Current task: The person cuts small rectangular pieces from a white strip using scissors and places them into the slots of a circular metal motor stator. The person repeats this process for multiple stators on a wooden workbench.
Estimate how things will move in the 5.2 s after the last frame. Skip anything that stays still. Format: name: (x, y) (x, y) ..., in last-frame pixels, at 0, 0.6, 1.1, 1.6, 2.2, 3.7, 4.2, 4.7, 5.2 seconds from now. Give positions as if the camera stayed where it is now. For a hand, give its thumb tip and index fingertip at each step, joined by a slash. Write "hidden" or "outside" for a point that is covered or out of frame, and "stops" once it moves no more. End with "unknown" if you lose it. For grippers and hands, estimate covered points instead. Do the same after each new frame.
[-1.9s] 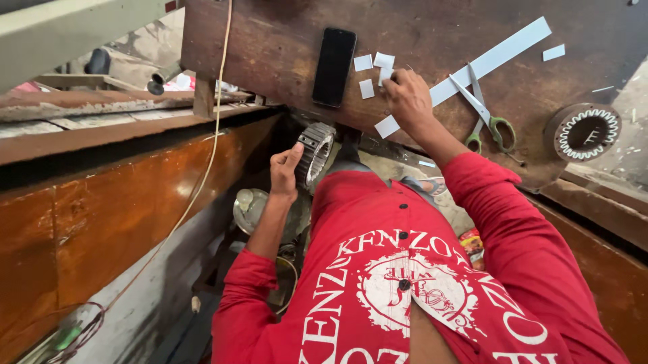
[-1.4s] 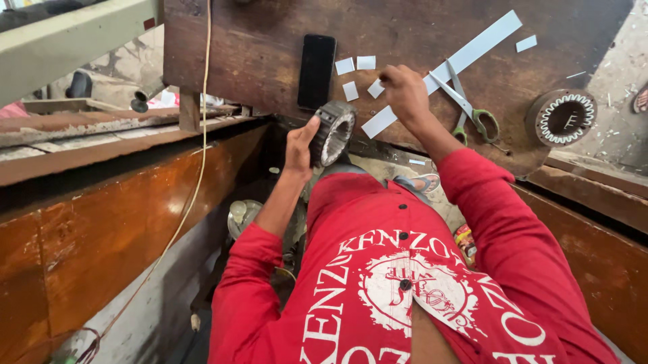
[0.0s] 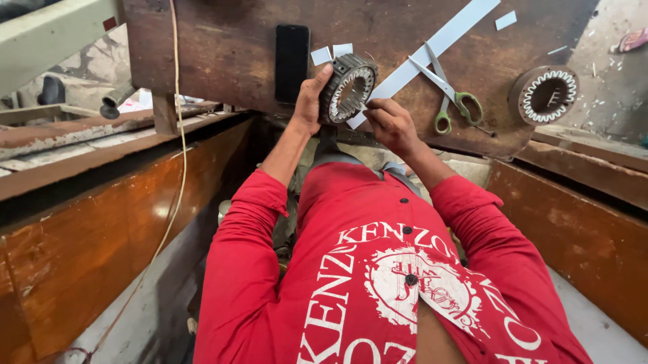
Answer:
dark metal motor stator: (348, 90) (347, 93) (353, 94) (352, 99) (286, 152) (332, 89) (334, 88) (340, 93) (339, 92)
small white rectangular piece: (343, 50) (343, 50) (343, 50) (343, 50) (333, 49) (354, 101) (353, 102) hidden hidden
left hand: (327, 67)/(345, 80) (327, 71)/(344, 85) (336, 82)/(348, 98) (335, 89)/(343, 106) (261, 148)/(281, 151) (324, 57)/(338, 75) (330, 61)/(340, 80) (337, 67)/(343, 81) (337, 66)/(343, 79)
right hand: (367, 114)/(369, 111) (366, 115)/(368, 103) (362, 109)/(387, 73) (367, 110)/(379, 70) (325, 52)/(328, 41) (354, 102)/(361, 103) (357, 110)/(356, 103) (356, 104)/(361, 64) (356, 105)/(367, 65)

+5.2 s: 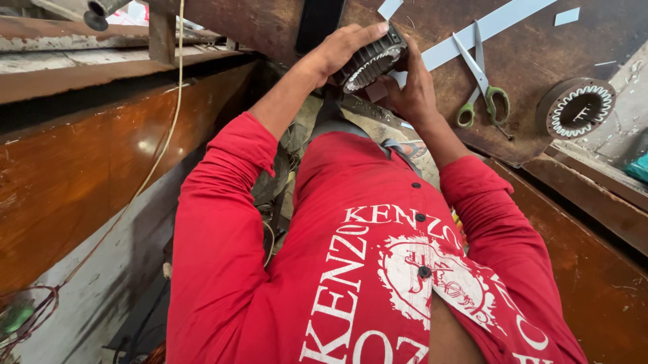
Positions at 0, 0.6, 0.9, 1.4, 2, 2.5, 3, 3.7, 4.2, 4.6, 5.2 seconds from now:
dark metal motor stator: (371, 59) (374, 62) (384, 83) (388, 78) (377, 75) (364, 49) (400, 72) (376, 36) (378, 37) (383, 39) (395, 67)
small white rectangular piece: (356, 40) (356, 40) (356, 40) (356, 40) (351, 45) (441, 13) (439, 87) (401, 57) (397, 56) hidden hidden
left hand: (382, 26)/(378, 45) (381, 42)/(379, 57) (395, 86)/(370, 56) (394, 85)/(371, 81) (384, 81)/(371, 74) (392, 59)/(382, 21) (422, 73)/(386, 53) outside/(368, 20) outside/(367, 26) outside/(367, 27) (377, 55)/(359, 73)
right hand: (382, 78)/(408, 35) (384, 81)/(406, 39) (424, 69)/(422, 44) (409, 20)/(414, 9) (360, 45)/(351, 34) (434, 30)/(455, 16) (430, 93)/(438, 92) (395, 70)/(397, 67) (390, 70)/(399, 54) (389, 59)/(413, 47) (423, 10)/outside

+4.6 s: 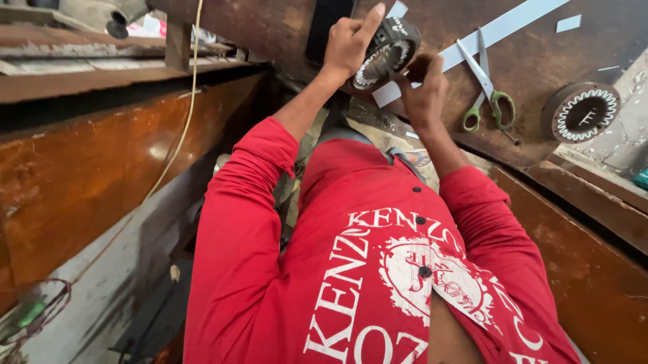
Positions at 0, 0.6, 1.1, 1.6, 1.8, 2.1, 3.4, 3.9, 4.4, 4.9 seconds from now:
dark metal motor stator: (386, 55) (398, 80) (384, 63) (392, 71) (397, 64) (402, 69) (381, 25) stops
long white strip: (466, 48) (466, 48) (466, 48) (466, 48) (466, 48) (466, 48) (466, 48) (455, 46) (450, 53) (446, 58)
small white rectangular piece: (397, 10) (397, 10) (397, 10) (397, 10) (407, 15) (412, 13) (410, 86) (390, 99) (378, 106) (371, 107)
left hand: (379, 11)/(371, 43) (380, 70)/(363, 87) (369, 34)/(361, 67) (368, 39)/(354, 67) (367, 32)/(356, 62) (374, 43)/(363, 64) (342, 23)/(338, 16) (368, 104)/(371, 101) stops
right hand: (393, 73)/(416, 61) (425, 25)/(430, 8) (438, 10)/(450, 7) (393, 28)/(411, 18) (406, 20)/(428, 3) (400, 21)/(427, 3) (412, 91)/(418, 79) (395, 101)/(394, 99) (451, 98)/(455, 88) (481, 118)/(504, 75)

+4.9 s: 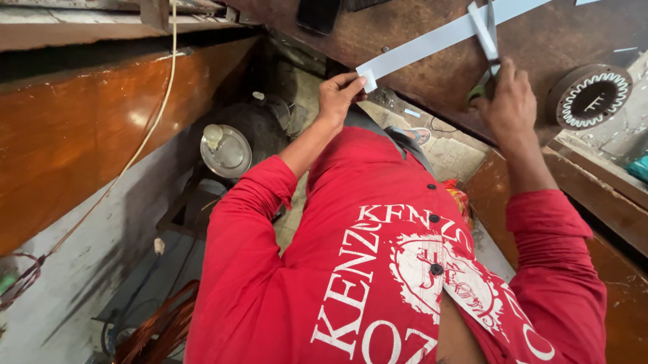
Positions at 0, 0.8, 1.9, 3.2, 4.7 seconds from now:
green-handled scissors: (493, 58) (398, 117) (444, 67) (443, 64) (403, 119)
long white strip: (453, 33) (461, 42) (479, 42) (471, 33) (470, 51)
small white rectangular piece: (369, 81) (379, 84) (401, 82) (407, 78) (384, 82)
left hand: (363, 79)/(365, 77) (372, 79)/(373, 77) (388, 80)/(387, 79) (383, 72)/(377, 80) (379, 77)/(380, 75)
right hand: (480, 102)/(511, 57) (393, 144)/(391, 104) (415, 99)/(439, 60) (413, 85)/(436, 56) (399, 140)/(394, 109)

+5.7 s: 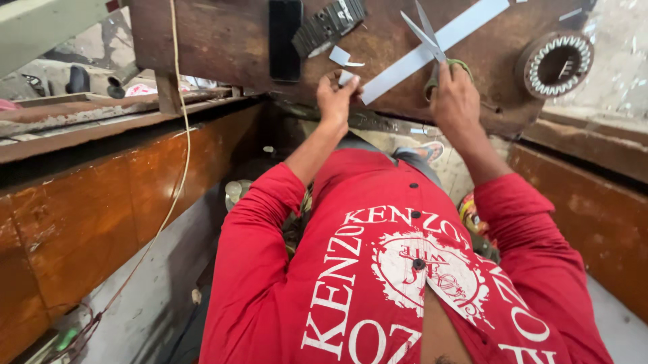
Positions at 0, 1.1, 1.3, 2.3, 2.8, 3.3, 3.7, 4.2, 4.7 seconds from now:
dark metal motor stator: (328, 25) (328, 25) (328, 25) (368, 47) (369, 48) (372, 49) (367, 51) (371, 48) (356, 27)
green-handled scissors: (439, 55) (472, 71) stops
small white rectangular piece: (346, 78) (391, 98) (398, 85) (379, 75) (381, 67) (384, 65) hidden hidden hidden
small white rectangular piece: (339, 56) (339, 56) (339, 56) (339, 56) (339, 56) (339, 56) (339, 56) (339, 56) (374, 62)
left hand: (355, 76)/(347, 72) (387, 93)/(388, 86) (379, 88)/(367, 71) (349, 4)/(350, 40) (351, 6)/(352, 45) (354, 8)/(351, 48) (355, 11)/(353, 50) (361, 12)/(366, 45) outside/(344, 18)
right hand: (434, 87)/(443, 58) (400, 98)/(398, 92) (408, 99)/(412, 94) (388, 85)/(390, 81) (382, 78)/(386, 75) (381, 72)/(385, 69) (387, 76)/(386, 66) (406, 76)/(411, 67) (388, 73)/(389, 60)

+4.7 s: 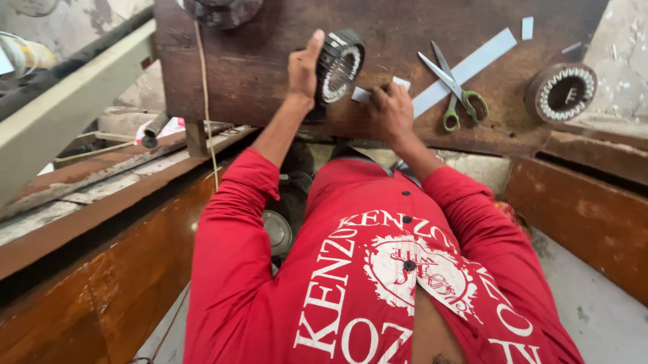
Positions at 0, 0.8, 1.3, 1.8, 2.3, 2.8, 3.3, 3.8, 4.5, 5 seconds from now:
dark metal motor stator: (339, 67) (351, 73) (350, 79) (353, 86) (355, 90) (361, 94) (369, 95) (382, 81) (387, 84) (407, 72)
small white rectangular piece: (360, 95) (374, 86) (370, 95) (367, 105) (366, 106) hidden hidden hidden hidden hidden
small white rectangular piece: (401, 83) (401, 83) (401, 83) (401, 83) (401, 83) (404, 92) (406, 100) (427, 98) hidden hidden
left hand: (319, 40)/(332, 60) (335, 40)/(352, 61) (332, 51)/(346, 60) (331, 58)/(343, 82) (335, 62)/(345, 89) (348, 71)/(353, 95) (365, 68)/(372, 92) (386, 46)/(391, 71) (397, 87)/(386, 73) (407, 92)/(365, 63)
right hand: (377, 105)/(377, 93) (378, 97)/(386, 88) (375, 106)/(377, 97) (368, 112)/(373, 110) (365, 118)/(371, 104) (370, 110)/(389, 92) (409, 104)/(416, 95) (409, 105)/(416, 92) (394, 102)/(391, 85) (418, 89)/(408, 91)

